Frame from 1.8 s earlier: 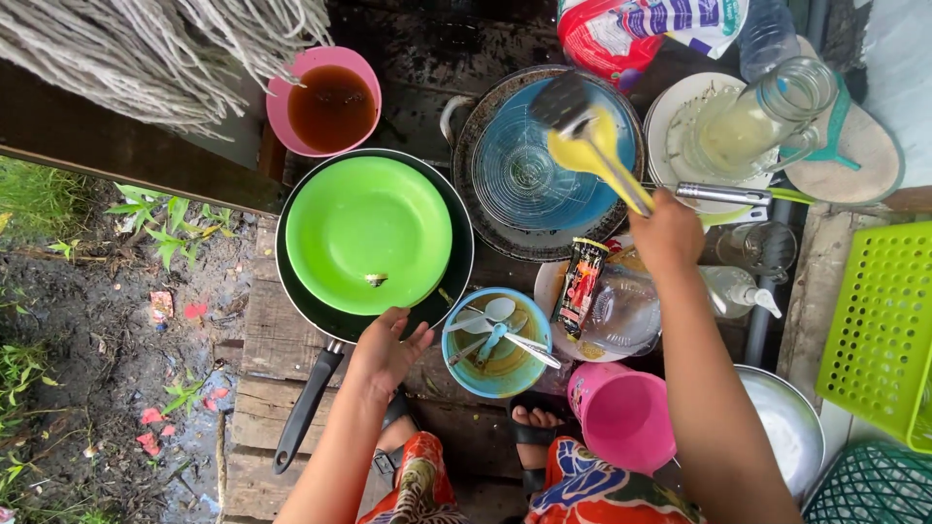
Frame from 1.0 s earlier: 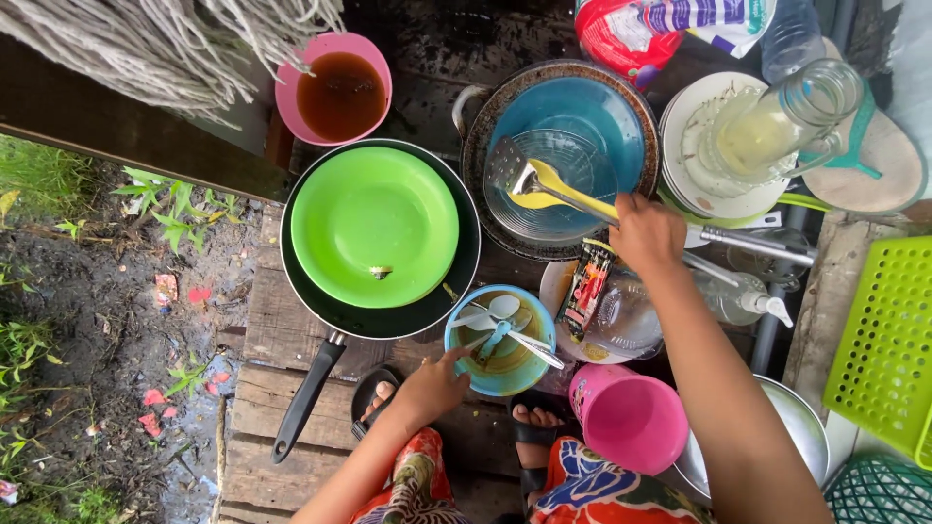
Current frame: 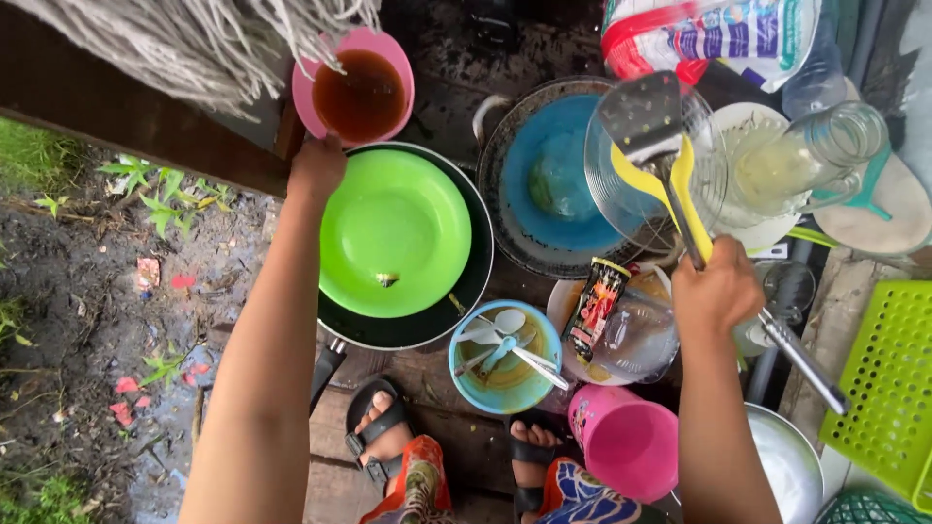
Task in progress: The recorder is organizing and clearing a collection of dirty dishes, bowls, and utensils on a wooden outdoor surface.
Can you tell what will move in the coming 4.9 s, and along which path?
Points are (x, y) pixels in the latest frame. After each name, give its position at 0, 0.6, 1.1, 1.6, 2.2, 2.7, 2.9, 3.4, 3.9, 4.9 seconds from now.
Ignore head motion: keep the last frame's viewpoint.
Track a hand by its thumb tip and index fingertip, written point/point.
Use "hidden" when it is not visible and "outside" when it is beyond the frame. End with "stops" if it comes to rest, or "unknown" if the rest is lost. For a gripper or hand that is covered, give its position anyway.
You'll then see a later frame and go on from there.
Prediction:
metal slotted spatula: (681, 218) (530, 137) (380, 126) (386, 124) (386, 124) (402, 139) (389, 137) stops
yellow plastic ladle: (674, 186) (508, 105) (348, 95) (407, 74) stops
wire skimmer with steel handle: (655, 163) (496, 94) (362, 84) (367, 71) stops
translucent blue bowl: (571, 172) (571, 172) (571, 172) (571, 172) (576, 159) (498, 209) (419, 225) (393, 228) stops
worn metal wok: (571, 183) (571, 183) (571, 183) (571, 183) (571, 183) (571, 183) (571, 183) (571, 183) (600, 185) (499, 13)
left hand: (333, 128)/(330, 144) (340, 155)/(322, 116) (370, 219)/(360, 184) (392, 209)/(378, 174) (429, 259)/(411, 227) (442, 245)/(415, 223) (432, 267)/(410, 239) (349, 318)/(299, 297) (358, 315)/(300, 290) (366, 359)/(337, 321)
right hand: (694, 249)/(705, 258) (556, 173)/(570, 155) (394, 154)/(408, 124) (588, 154)/(633, 131) (632, 171)/(648, 158) (557, 216)/(577, 196) (496, 240)/(496, 230) (664, 215)/(705, 187) (671, 239)/(671, 236) (529, 53)/(524, 77)

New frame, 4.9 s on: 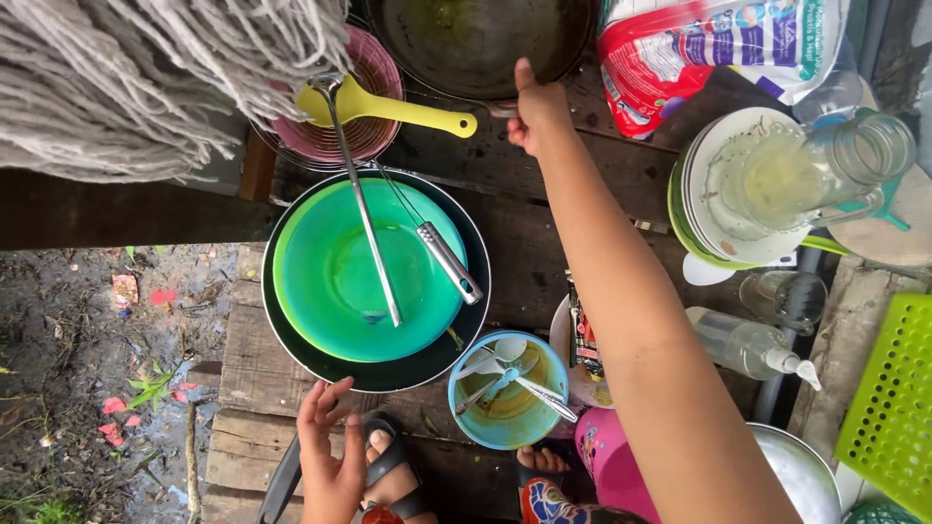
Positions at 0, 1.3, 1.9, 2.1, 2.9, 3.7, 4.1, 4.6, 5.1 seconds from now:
glass jar mug: (823, 170) (820, 164) (591, 143) (543, 163) (549, 159) (506, 141) stops
small cut-glass bowl: (760, 185) (760, 185) (760, 185) (760, 185) (760, 185) (760, 185) (767, 171) (743, 158) (572, 163)
left hand: (357, 419)/(323, 381) (416, 416)/(393, 366) (408, 399)/(387, 351) (395, 405)/(375, 358) (393, 405)/(387, 366) (399, 406)/(393, 365) (413, 407)/(409, 367) stops
right hand: (517, 66)/(513, 90) (870, 151)/(870, 157) (639, 142)/(642, 138) (554, 130)/(574, 126) (465, 138)/(517, 133) (643, 150)/(670, 139) (760, 193)/(765, 201) (730, 199)/(724, 191) (590, 189)/(619, 142)

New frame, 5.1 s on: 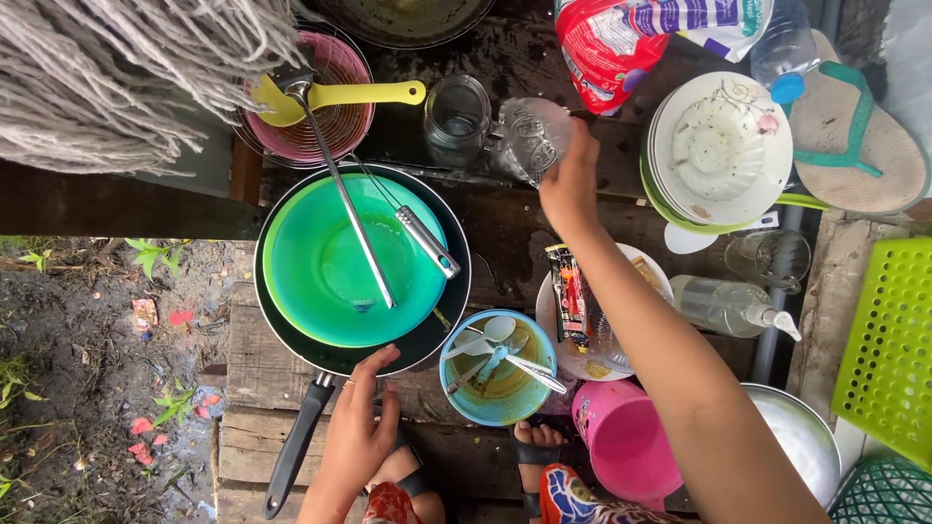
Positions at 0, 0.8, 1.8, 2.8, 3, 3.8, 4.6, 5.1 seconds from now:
small cut-glass bowl: (532, 140) (544, 177) (542, 187) stops
stack of white floral plates: (721, 148) (721, 148) (713, 152) (722, 147) (716, 146) (710, 150) (665, 193) (484, 400)
left hand: (393, 389)/(389, 351) (427, 380)/(427, 340) (409, 383)/(409, 344) (380, 398)/(377, 361) (390, 403)/(390, 366) (386, 394)/(385, 358) (367, 311)/(359, 282) (367, 291)/(340, 259)
right hand: (559, 167)/(579, 117) (563, 205)/(557, 191) (723, 185)/(758, 196) (767, 178)/(773, 181) (767, 175)/(767, 178) (742, 182)/(739, 173) (711, 245)/(710, 200) (567, 388)/(551, 344)

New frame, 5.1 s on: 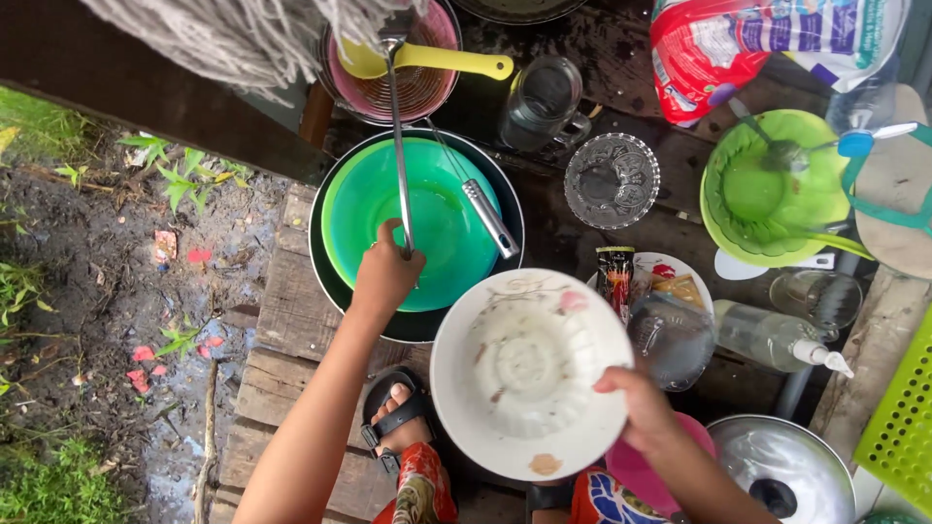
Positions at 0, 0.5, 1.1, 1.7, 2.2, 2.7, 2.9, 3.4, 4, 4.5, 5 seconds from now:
metal slotted spatula: (399, 131) (382, 152) (392, 148) (374, 144) (371, 144) (373, 152) (373, 148) (362, 135) (370, 137) (381, 133) (386, 137)
stack of white floral plates: (532, 374) (434, 301) (429, 200) (401, 208) stops
translucent green scalloped plate: (779, 186) (779, 186) (779, 186) (752, 188) (770, 184) (743, 201) (687, 205) (451, 232) (428, 214) (437, 211) (437, 211)
lime green plastic ladle: (794, 233) (794, 233) (794, 233) (794, 233) (794, 233) (794, 233) (794, 233) (794, 233) (794, 233) (794, 233) (765, 219)
left hand: (413, 255)/(392, 218) (383, 257)/(374, 236) (387, 261)/(377, 237) (374, 268)/(359, 234) (365, 268)/(348, 237) (373, 282)/(338, 232) (372, 279)/(344, 231) (353, 267)/(325, 223) (361, 279)/(325, 227) (374, 293)/(308, 235) (314, 283)/(261, 243)
right hand: (601, 380)/(587, 337) (492, 327)/(498, 271) (462, 255)/(476, 246) (730, 232)/(724, 242) (747, 229)/(731, 221) (759, 275)/(732, 260) (720, 264)/(716, 252) (525, 255)/(513, 244) (475, 247)/(491, 266) (693, 163)/(701, 166) (762, 241)/(776, 225)

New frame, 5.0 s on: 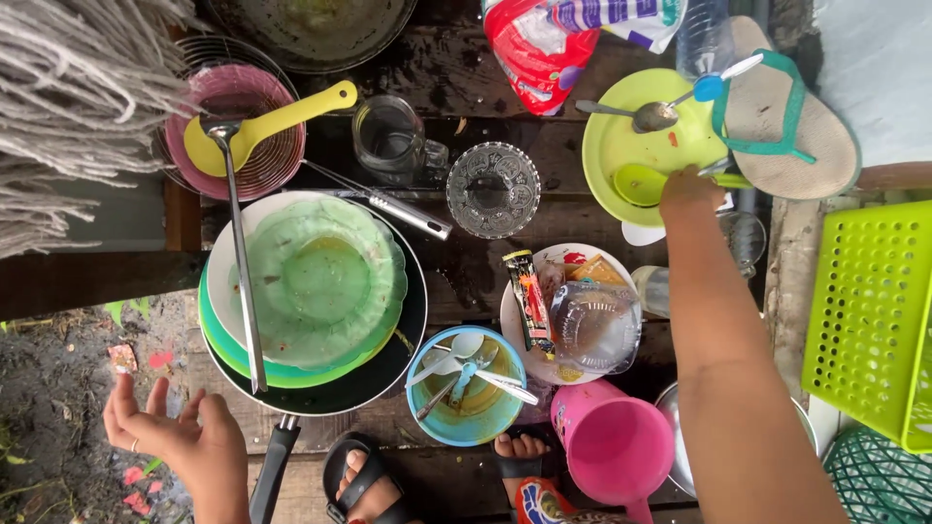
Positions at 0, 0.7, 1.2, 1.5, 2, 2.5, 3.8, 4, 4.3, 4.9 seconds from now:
metal slotted spatula: (237, 226) (237, 226) (237, 226) (237, 226) (237, 226) (237, 226) (237, 226) (237, 226) (237, 226) (218, 240)
lime green plastic ladle: (655, 183) (577, 151) (556, 205) (619, 110) (621, 149) (681, 92) (604, 161) (621, 168) (606, 132) (298, 157)
metal spoon: (687, 96) (687, 96) (687, 96) (647, 146) (660, 156) (674, 130) (585, 169) (604, 162) (581, 120) (295, 153)
metal spoon: (626, 112) (626, 112) (626, 112) (626, 112) (626, 112) (626, 112) (561, 174) (582, 171) (554, 136) (251, 166)
lime green plastic plate: (655, 146) (656, 152) (619, 190) stops
left hand: (207, 394)/(125, 379) (213, 400)/(171, 365) (234, 401)/(225, 362) (239, 397)/(227, 361) (262, 395)/(261, 363) (166, 407)/(151, 379) (210, 412)/(202, 379) (209, 413)/(201, 380) (213, 413)/(206, 382) (266, 373)/(237, 346)
right hand: (671, 197)/(681, 178) (560, 185)/(592, 176) (578, 242)/(583, 228) (619, 154)/(630, 155) (647, 183)/(650, 155) (716, 139)/(716, 126) (582, 192)/(604, 193) (601, 198)/(623, 200) (582, 179)/(585, 185) (295, 195)/(298, 201)

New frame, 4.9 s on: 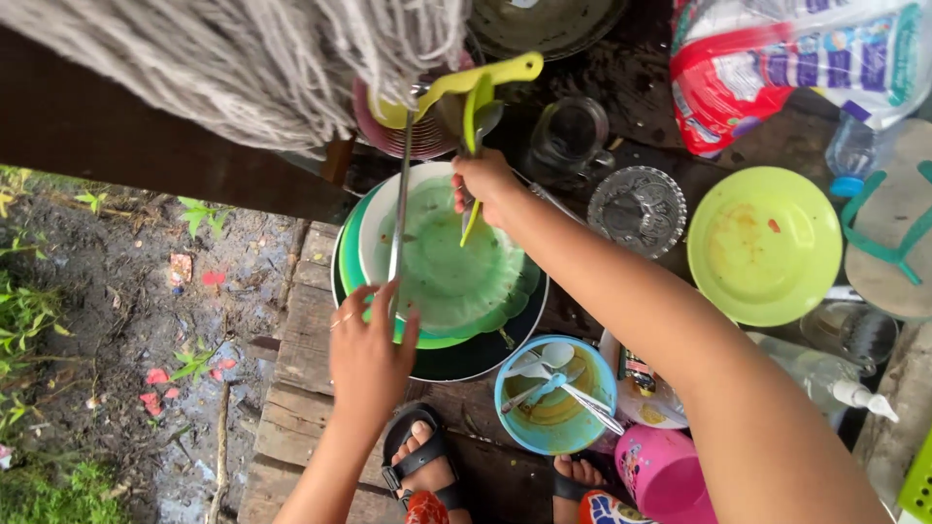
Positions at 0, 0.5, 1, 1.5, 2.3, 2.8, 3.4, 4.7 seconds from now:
metal slotted spatula: (403, 182) (379, 166) (385, 176) (395, 167) (397, 170) (368, 190) stops
small cut-glass bowl: (636, 213) (636, 213) (636, 213) (636, 213) (636, 213) (636, 213) (636, 213) (684, 207)
lime green plastic ladle: (475, 128) (442, 123) (444, 124) (457, 124) stops
metal spoon: (485, 124) (455, 108) (460, 104) stops
metal spoon: (454, 124) (450, 130) (445, 137) (439, 144) stops
lime green plastic plate: (763, 246) (763, 246) (763, 246) (763, 246) (783, 224) (761, 264) (493, 278) (457, 238)
left hand: (406, 316)/(392, 283) (372, 273)/(358, 231) (388, 271)/(320, 227) (410, 287)/(371, 234) (412, 277)/(395, 235) (423, 291)/(420, 254) (406, 308)/(403, 274) (423, 355)/(390, 328)
right hand: (454, 162)/(455, 168) (425, 133)/(426, 136) (419, 123)/(460, 72) (700, 247)/(705, 234) (776, 269)/(769, 261) (817, 369)/(825, 323) (551, 325)/(552, 313) (708, 234)/(721, 215)

